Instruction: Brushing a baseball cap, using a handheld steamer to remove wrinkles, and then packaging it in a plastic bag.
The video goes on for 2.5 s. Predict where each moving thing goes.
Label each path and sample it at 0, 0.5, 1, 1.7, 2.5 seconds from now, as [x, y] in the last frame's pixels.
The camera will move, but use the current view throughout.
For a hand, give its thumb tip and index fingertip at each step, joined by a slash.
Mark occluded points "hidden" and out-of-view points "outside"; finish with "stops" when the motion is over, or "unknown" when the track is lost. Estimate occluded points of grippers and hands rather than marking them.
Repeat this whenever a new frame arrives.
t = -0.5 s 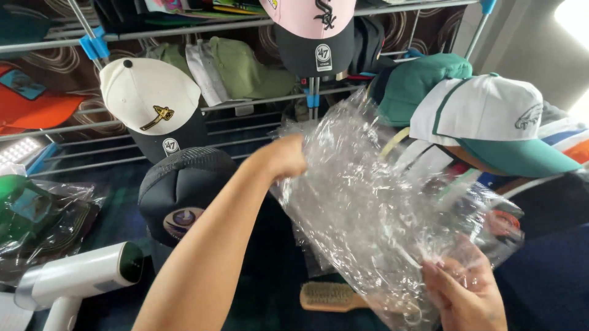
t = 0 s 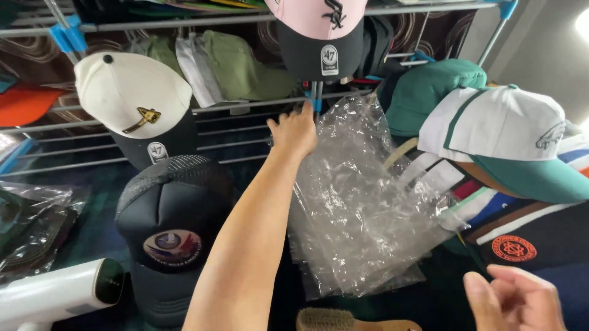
clear plastic bag: [361, 198] [351, 202] [348, 208] [334, 203] [334, 203]
black mesh trucker cap with round logo: [172, 237] [172, 237] [172, 237] [172, 237] outside
left hand: [304, 131]/[307, 101] [345, 164]/[330, 141] [348, 178]/[334, 152] [65, 221]/[74, 208] outside/[100, 313]
right hand: [470, 273]/[491, 271] [319, 218]/[338, 182] [364, 243]/[356, 185] [235, 221]/[251, 196] outside/[219, 308]

